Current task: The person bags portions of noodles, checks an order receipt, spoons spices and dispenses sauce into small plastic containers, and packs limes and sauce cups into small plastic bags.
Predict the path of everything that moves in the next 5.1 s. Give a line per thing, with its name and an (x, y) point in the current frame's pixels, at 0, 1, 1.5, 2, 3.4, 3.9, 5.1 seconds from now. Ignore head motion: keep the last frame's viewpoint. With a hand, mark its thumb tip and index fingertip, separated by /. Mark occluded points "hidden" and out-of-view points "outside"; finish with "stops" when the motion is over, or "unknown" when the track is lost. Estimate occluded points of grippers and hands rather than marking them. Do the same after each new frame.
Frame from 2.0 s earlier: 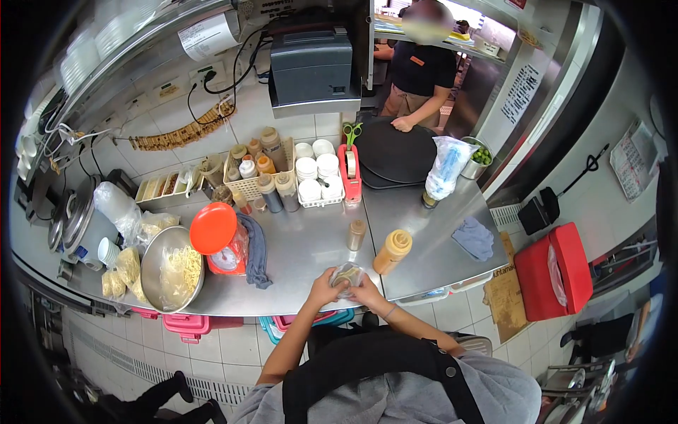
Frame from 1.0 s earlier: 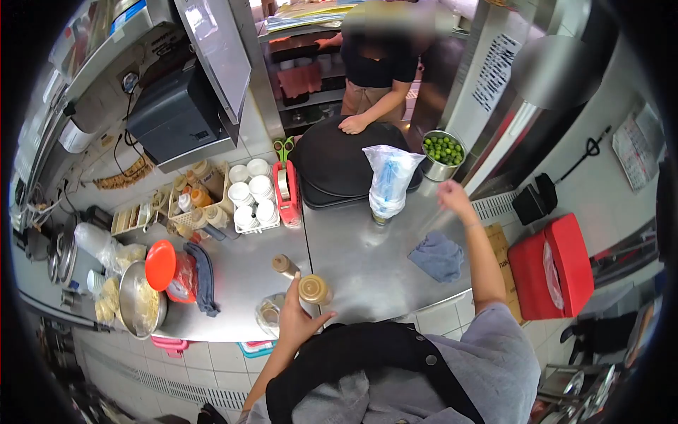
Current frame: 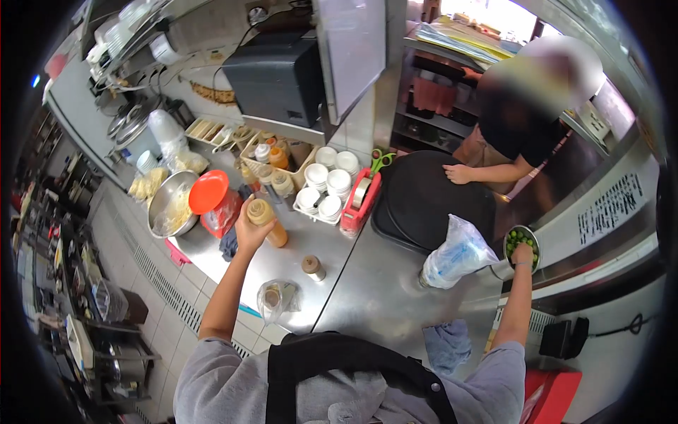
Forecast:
small clear plastic bag with sauce cups: (276, 299) (276, 299) (276, 299) (276, 299) (264, 295) stops
left hand: (274, 218)/(251, 194) (230, 242)/(209, 230) (220, 252)/(205, 246) (216, 266)/(206, 260) (255, 297)/(259, 282) (247, 296)/(254, 281) (259, 285)/(258, 272)
right hand: (516, 249)/(518, 247) (507, 241)/(512, 247) (511, 248)/(512, 248) (512, 246)/(513, 243) (267, 287)/(263, 285) (260, 293)/(265, 285) (269, 286)/(270, 281)

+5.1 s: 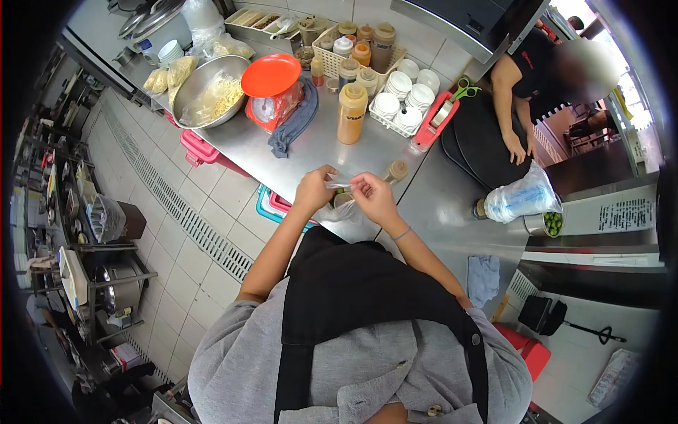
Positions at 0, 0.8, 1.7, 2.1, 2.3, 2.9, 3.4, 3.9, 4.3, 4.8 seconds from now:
small clear plastic bag with sauce cups: (339, 197) (337, 203) (343, 217) (342, 211) (343, 211) (364, 182) (439, 144) (375, 181) (364, 171) (360, 168)
handful of small green limes: (341, 196) hidden hidden hidden hidden hidden (424, 133) (394, 176) hidden hidden
left hand: (332, 186)/(333, 171) (352, 210)/(339, 171) (350, 190)/(353, 182) (354, 190)/(362, 183) (358, 193)/(366, 188) (359, 183)/(372, 163) (394, 141)/(391, 110) (374, 160)/(363, 143) (358, 162)/(358, 140) (361, 165)/(358, 141)
right hand: (356, 188)/(356, 182) (336, 201)/(335, 187) (345, 198)/(347, 184) (349, 182)/(343, 184) (361, 181)/(359, 190) (378, 181)/(383, 200) (382, 176)/(379, 199) (398, 159)/(399, 151) (380, 140)/(377, 156) (366, 168)/(371, 161)

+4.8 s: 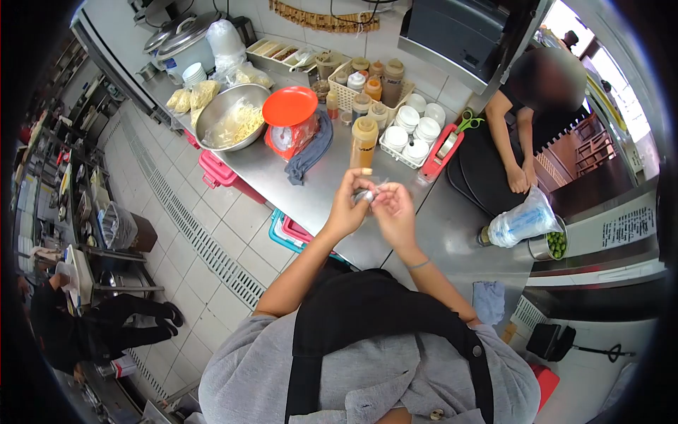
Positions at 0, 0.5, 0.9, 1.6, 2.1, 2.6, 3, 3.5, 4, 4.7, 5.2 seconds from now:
small clear plastic bag with sauce cups: (370, 195) (378, 206) (369, 206) (381, 193) (401, 183) (372, 173) (365, 182) (438, 197) (401, 201) (387, 188) (428, 194)
handful of small green limes: hidden hidden hidden hidden (382, 184) hidden hidden hidden hidden (395, 181) (432, 188)
left hand: (370, 192)/(369, 169) (379, 196)/(366, 176) (369, 196)/(350, 175) (386, 188)/(372, 157) (397, 166)/(393, 138) (359, 149)/(344, 130) (348, 156)/(324, 140) (429, 181)/(416, 154) (399, 192)/(385, 174) (391, 197)/(388, 189) (434, 203)/(435, 196)
right hand: (375, 194)/(380, 188) (380, 203)/(392, 206) (370, 208)/(381, 209) (390, 197)/(401, 200) (424, 154)/(435, 153) (539, 86)/(533, 98) (538, 93)/(540, 103) (479, 206)/(478, 204) (410, 198)/(413, 193) (403, 196)/(404, 192) (444, 204)/(442, 199)

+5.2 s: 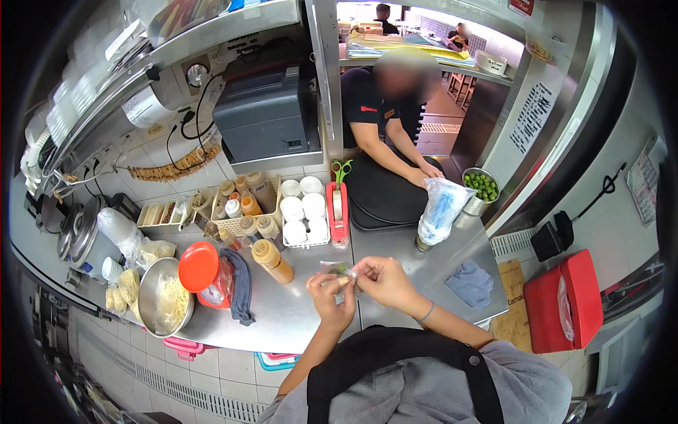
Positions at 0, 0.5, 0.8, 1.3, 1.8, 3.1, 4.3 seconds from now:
small clear plastic bag with sauce cups: (339, 277) (358, 272) (387, 276) (398, 273) (401, 262) (416, 270) (423, 270)
small brown spice shaker: (334, 282) (334, 282) (334, 282) (334, 282) (334, 282) (334, 282) (273, 205)
handful of small green limes: (339, 270) (361, 275) (374, 278) (390, 280) hidden (410, 273) (417, 269)
left hand: (349, 279)/(344, 278) (363, 262)/(345, 249) (376, 255)/(380, 258) (396, 251)/(399, 240) (398, 255)/(388, 231) (327, 279)/(333, 235) (284, 203)/(265, 189)
right hand: (357, 273)/(353, 270) (373, 265)/(371, 254) (384, 258)/(379, 249) (392, 251)/(387, 244) (390, 276)/(393, 241) (414, 280)/(428, 258) (419, 295)/(441, 279)

